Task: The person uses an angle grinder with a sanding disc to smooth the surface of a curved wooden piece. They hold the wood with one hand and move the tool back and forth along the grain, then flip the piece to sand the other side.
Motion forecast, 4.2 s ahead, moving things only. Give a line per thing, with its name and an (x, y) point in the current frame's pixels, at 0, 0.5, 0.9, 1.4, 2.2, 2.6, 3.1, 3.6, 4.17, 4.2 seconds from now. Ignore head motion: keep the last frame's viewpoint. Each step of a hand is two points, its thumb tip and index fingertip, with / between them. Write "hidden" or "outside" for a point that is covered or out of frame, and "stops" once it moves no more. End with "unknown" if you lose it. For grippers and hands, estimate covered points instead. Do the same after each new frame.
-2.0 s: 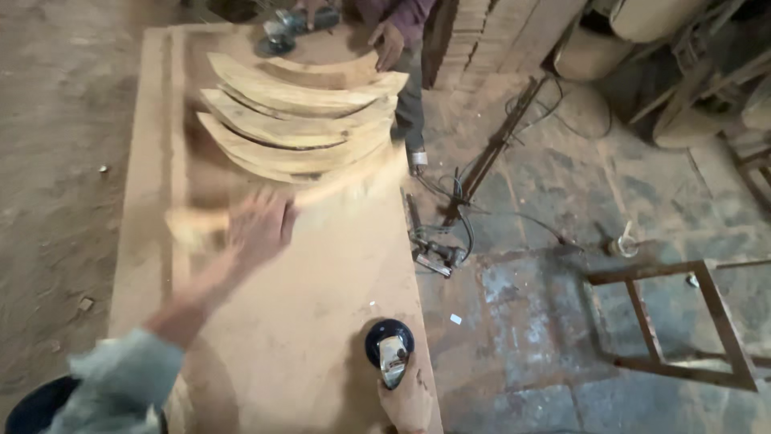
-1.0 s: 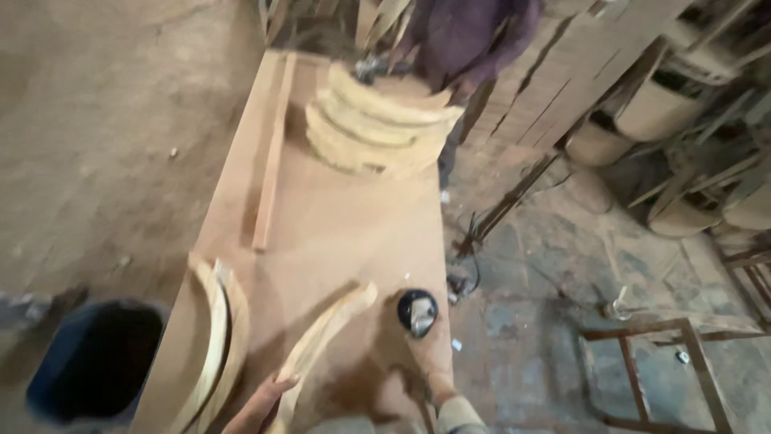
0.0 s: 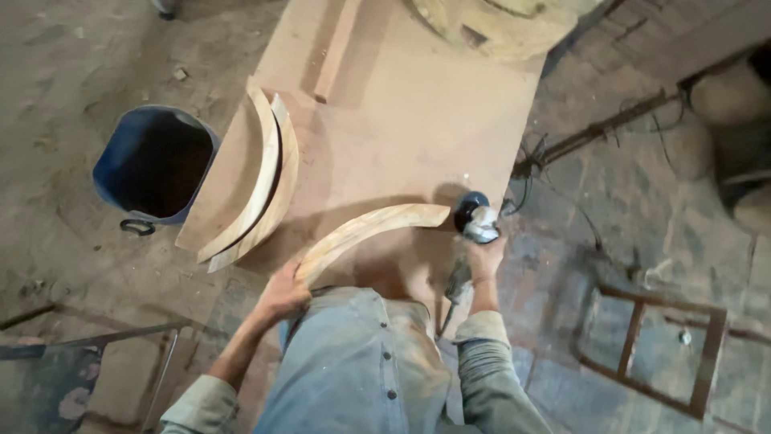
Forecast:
curved wooden piece: (361, 227) (420, 249) (420, 249) (397, 249) (436, 247) (418, 242) (396, 237) (430, 238) (456, 245) (458, 245)
angle grinder with sanding disc: (478, 229) (524, 350) (503, 324) (426, 272) (416, 246) (456, 265) (432, 244) (460, 266) (426, 244) (423, 243)
left hand: (302, 290)/(303, 263) (355, 244)/(358, 229) (359, 257)/(353, 224) (357, 256)/(352, 227) (360, 248)/(358, 218) (360, 242)/(356, 214) (367, 240)/(365, 211) (376, 235)/(373, 208) stops
right hand: (454, 225)/(499, 212) (514, 344)/(539, 335) (480, 320)/(519, 322) (413, 285)/(444, 264) (398, 259)/(431, 243) (445, 282)/(479, 265) (414, 258)/(448, 243) (454, 283)/(483, 266) (411, 262)/(445, 244) (406, 262)/(439, 243)

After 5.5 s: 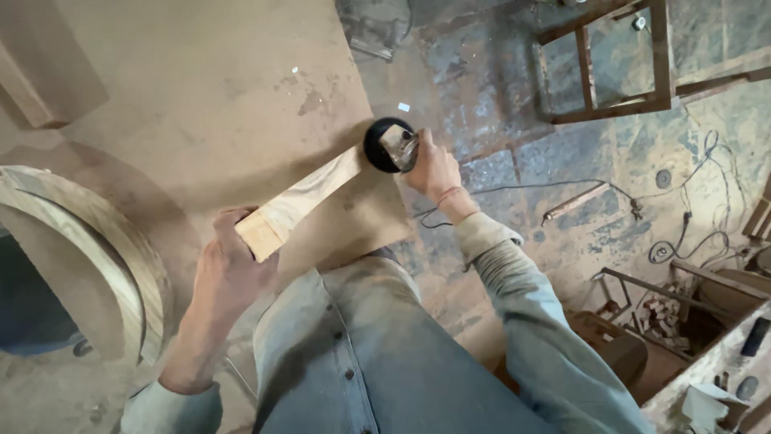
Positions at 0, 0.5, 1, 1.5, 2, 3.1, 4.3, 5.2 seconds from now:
curved wooden piece: (323, 183) (318, 185) (313, 189) (314, 184) (327, 171) (326, 172) (329, 167) (297, 192)
angle grinder with sanding disc: (396, 147) (401, 151) (373, 162) (391, 150) (325, 195) (325, 203) (325, 193) (338, 165)
left hand: (274, 241)/(241, 215) (273, 255)/(235, 226) (284, 254)/(238, 247) (285, 247)/(239, 238) (284, 249)/(231, 231) (264, 246)/(225, 220) (260, 247)/(227, 220) (260, 241)/(230, 217)
right hand: (403, 168)/(418, 136) (388, 174)/(419, 145) (384, 184)/(395, 150) (391, 174)/(406, 142) (329, 228)/(342, 181) (327, 236)/(337, 186) (330, 222)/(340, 175) (334, 195)/(355, 149)

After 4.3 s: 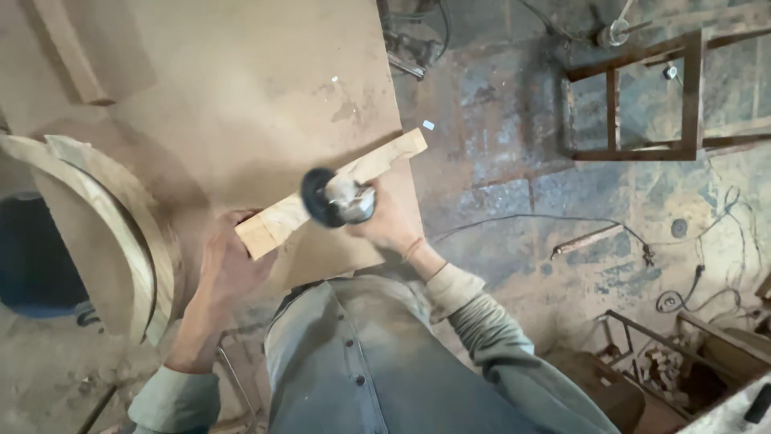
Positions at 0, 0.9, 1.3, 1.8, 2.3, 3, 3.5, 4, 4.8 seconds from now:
curved wooden piece: (354, 175) (321, 195) (317, 199) (337, 187) (361, 174) (337, 189) (353, 181) (336, 190) (336, 195)
angle grinder with sanding disc: (346, 199) (363, 173) (362, 185) (429, 142) (335, 195) (457, 148) (342, 208) (447, 149) (426, 154)
left hand: (278, 243)/(251, 213) (279, 238)/(254, 210) (280, 242)/(253, 214) (284, 237)/(256, 207) (280, 242)/(257, 209) (281, 244)/(259, 213) (280, 249)/(259, 222) (278, 240)/(259, 212) (288, 250)/(268, 221)
right hand: (347, 228)/(363, 184) (354, 202)/(380, 160) (359, 210)/(381, 164) (433, 161)/(453, 125) (334, 229)/(351, 178) (448, 172)/(477, 142) (345, 237)/(358, 186) (445, 169)/(469, 140) (432, 166)/(447, 134)

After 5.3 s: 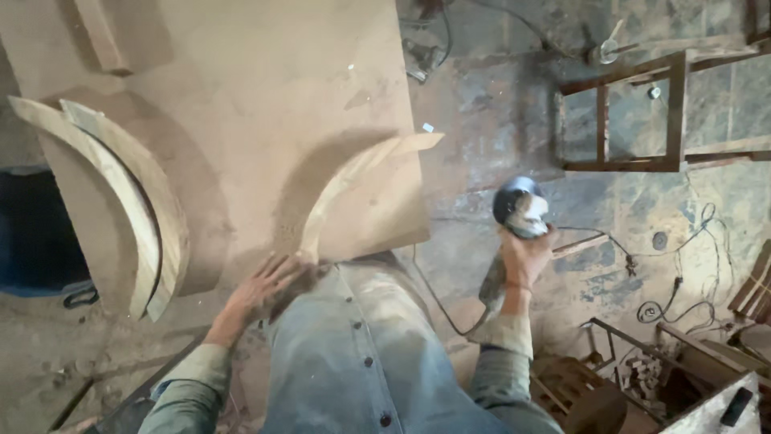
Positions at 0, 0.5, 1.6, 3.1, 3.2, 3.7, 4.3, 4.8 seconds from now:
curved wooden piece: (346, 175) (340, 167) (297, 190) (319, 185) (321, 183) (319, 187) (320, 183) (321, 179)
angle grinder with sanding disc: (524, 216) (559, 284) (567, 256) (405, 163) (407, 155) (374, 170) (407, 152) (421, 137)
left hand: (287, 286)/(306, 258) (349, 182)/(338, 161) (238, 194)/(228, 189) (277, 235)/(260, 206) (276, 233)/(263, 204) (282, 232)/(259, 203) (280, 232)/(264, 203) (286, 228)/(261, 193)
right hand: (504, 221)/(547, 218) (532, 277)/(572, 287) (538, 249)/(584, 254) (405, 185)/(425, 149) (408, 175)/(429, 142) (365, 195)/(388, 155) (414, 170)/(428, 138) (411, 161)/(437, 133)

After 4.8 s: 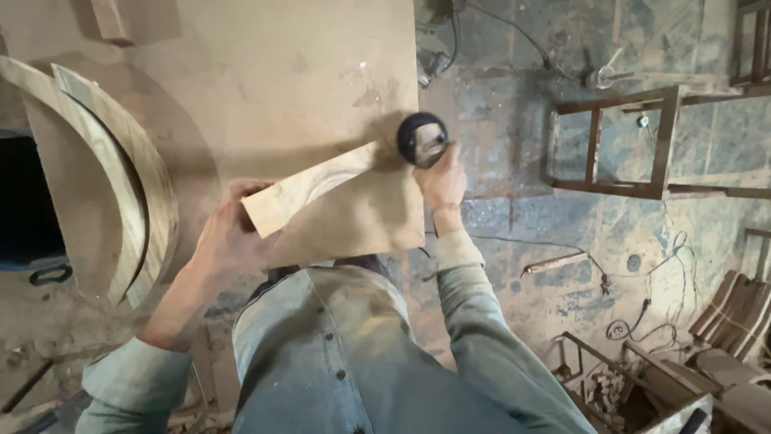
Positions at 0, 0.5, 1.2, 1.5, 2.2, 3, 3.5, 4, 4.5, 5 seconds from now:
curved wooden piece: (325, 176) (326, 177) (324, 178) (323, 174) (326, 172) (301, 184) (323, 178) (325, 178) (324, 178) (330, 173)
angle grinder with sanding disc: (426, 142) (422, 135) (381, 165) (417, 149) (417, 151) (344, 177) (412, 151) (399, 159) (374, 173) (427, 143)
left hand: (285, 223)/(262, 184) (282, 219)/(268, 190) (269, 220)/(263, 193) (266, 219)/(263, 189) (275, 211)/(264, 182) (272, 209)/(251, 179) (271, 221)/(265, 193) (279, 213)/(265, 186) stops
right hand: (414, 165)/(443, 140) (408, 157)/(445, 134) (378, 189)/(398, 150) (417, 173)/(438, 140) (411, 173)/(438, 145) (339, 206)/(361, 157) (419, 169)/(436, 135) (388, 183)/(417, 152) (371, 195)/(391, 154) (420, 164)/(445, 133)

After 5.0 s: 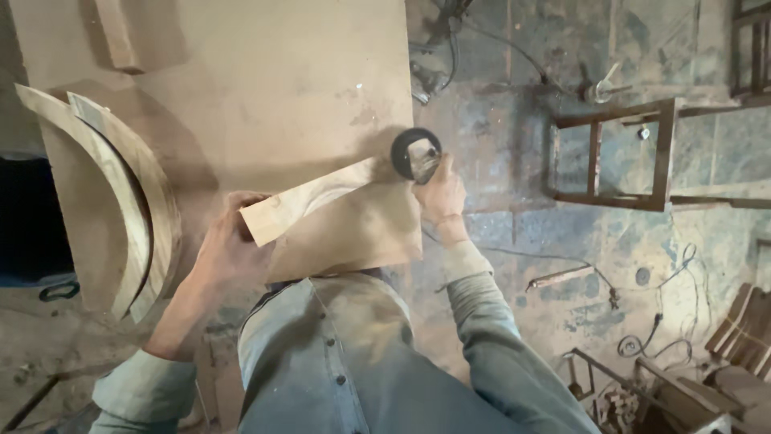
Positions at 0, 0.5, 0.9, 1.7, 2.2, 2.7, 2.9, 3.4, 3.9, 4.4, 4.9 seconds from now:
curved wooden piece: (325, 189) (326, 190) (300, 200) (321, 194) (340, 184) (325, 194) (321, 202) (324, 202) (315, 209) (308, 207) (304, 210)
angle grinder with sanding disc: (422, 159) (427, 160) (345, 203) (434, 155) (335, 210) (436, 160) (376, 191) (391, 171) (440, 163) (407, 184) (406, 188)
left hand: (276, 230)/(266, 200) (277, 225)/(259, 195) (274, 226)/(258, 196) (275, 231)/(256, 203) (267, 239)/(251, 210) (267, 243)/(261, 212) (271, 245)/(259, 213) (298, 246)/(269, 218) (243, 224)/(246, 230) (334, 206)/(318, 178) (342, 188)/(334, 178)
right hand: (415, 179)/(440, 149) (409, 180)/(444, 157) (339, 232)/(357, 183) (418, 175)/(458, 147) (332, 238)/(347, 187) (428, 183)/(457, 152) (366, 219)/(392, 173) (386, 191)/(411, 153) (413, 174)/(459, 151) (391, 202)/(426, 162) (388, 203)/(424, 165)

